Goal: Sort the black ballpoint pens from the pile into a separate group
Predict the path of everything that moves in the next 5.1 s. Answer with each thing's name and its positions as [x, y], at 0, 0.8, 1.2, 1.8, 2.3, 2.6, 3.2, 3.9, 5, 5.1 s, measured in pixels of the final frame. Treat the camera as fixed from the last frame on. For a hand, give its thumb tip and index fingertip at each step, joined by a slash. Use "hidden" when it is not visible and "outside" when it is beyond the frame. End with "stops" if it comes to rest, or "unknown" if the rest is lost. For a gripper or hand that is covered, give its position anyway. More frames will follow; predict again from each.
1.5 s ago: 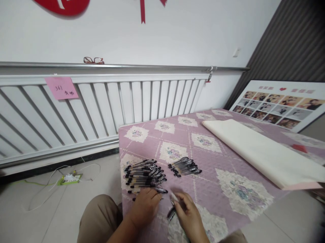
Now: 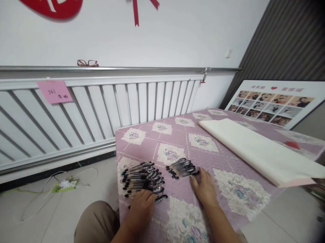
black ballpoint pen: [187, 175] [184, 184] [165, 200] [160, 206] [159, 208] stops
left hand: [150, 199]/[157, 197] [151, 199]/[157, 197] [155, 203]/[159, 196] [159, 208]/[160, 206] [158, 211]/[160, 206] [159, 211]/[160, 208] stops
right hand: [193, 176]/[198, 167] [190, 188]/[189, 185] [168, 203]/[168, 203] [165, 207]/[163, 207] [165, 207]/[164, 212] [166, 208]/[165, 209] [170, 204]/[172, 212] [168, 201]/[168, 204] [163, 205]/[164, 215] [164, 206]/[162, 213]

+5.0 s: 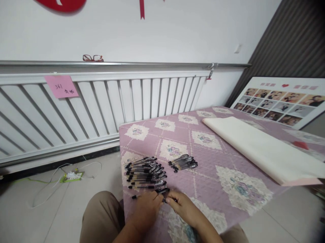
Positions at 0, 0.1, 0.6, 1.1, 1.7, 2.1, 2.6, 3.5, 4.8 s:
left hand: [161, 202]/[162, 199] [161, 203]/[162, 201] [161, 202]/[162, 201] [163, 206]/[164, 205] [162, 206]/[166, 199] [158, 203]/[162, 201] [154, 202]/[161, 196] [157, 203]/[160, 203] [156, 202]/[159, 201]
right hand: [166, 197]/[166, 206] [167, 198]/[165, 204] [167, 201]/[165, 202] [166, 203]/[167, 214] [173, 208]/[168, 199] [178, 200]/[175, 200] [175, 194]/[172, 192] [168, 199]/[168, 206] [168, 201]/[167, 199]

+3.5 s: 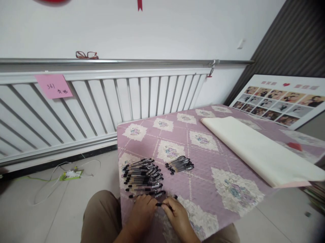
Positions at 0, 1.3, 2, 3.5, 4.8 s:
right hand: [163, 203]/[163, 209] [163, 205]/[162, 202] [166, 204]/[164, 204] [166, 206]/[163, 207] [169, 202]/[163, 196]

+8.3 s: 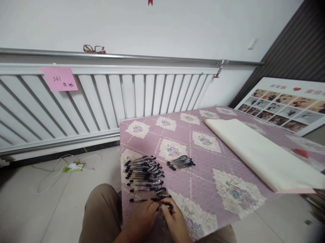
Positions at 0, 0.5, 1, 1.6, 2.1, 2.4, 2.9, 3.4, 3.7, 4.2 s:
right hand: [163, 203]/[161, 202] [164, 201]/[163, 206] [172, 198]/[172, 199] [171, 205]/[168, 202] [169, 207]/[165, 207] [165, 203]/[162, 210] [166, 207]/[164, 205] [166, 206]/[165, 207] [166, 206]/[165, 212] [165, 206]/[165, 211]

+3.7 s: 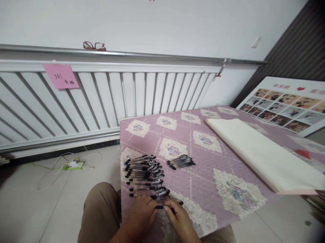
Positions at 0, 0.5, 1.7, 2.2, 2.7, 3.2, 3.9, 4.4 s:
black ballpoint pen: [157, 207] [157, 208] [156, 207] [156, 206] [153, 206] [146, 207] [146, 205] [146, 204]
right hand: [166, 205]/[165, 211] [165, 205]/[165, 211] [165, 205]/[164, 210] [166, 206]/[166, 208] [166, 210]/[163, 209] [167, 208]/[164, 209] [181, 205]/[177, 196] [171, 198]/[166, 191]

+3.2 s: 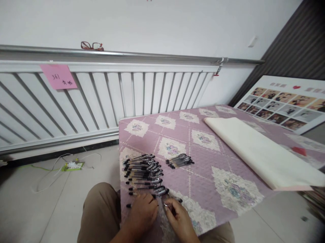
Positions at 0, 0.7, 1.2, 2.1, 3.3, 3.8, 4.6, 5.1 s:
black ballpoint pen: [146, 206] [145, 204] [146, 202] [148, 196] hidden [150, 194] [152, 193] hidden
black ballpoint pen: hidden [183, 165] [183, 165] [183, 165] [185, 166] [182, 170] [172, 172] [158, 193]
left hand: [156, 206]/[156, 207] [154, 205]/[156, 206] [154, 205]/[156, 206] [157, 200]/[158, 201] unknown
right hand: [166, 206]/[163, 207] [180, 203]/[176, 194] [170, 197]/[165, 189] [168, 191]/[166, 190] [190, 166]/[195, 158] [191, 171]/[190, 168] [178, 176]/[175, 176] [169, 191]/[167, 193]

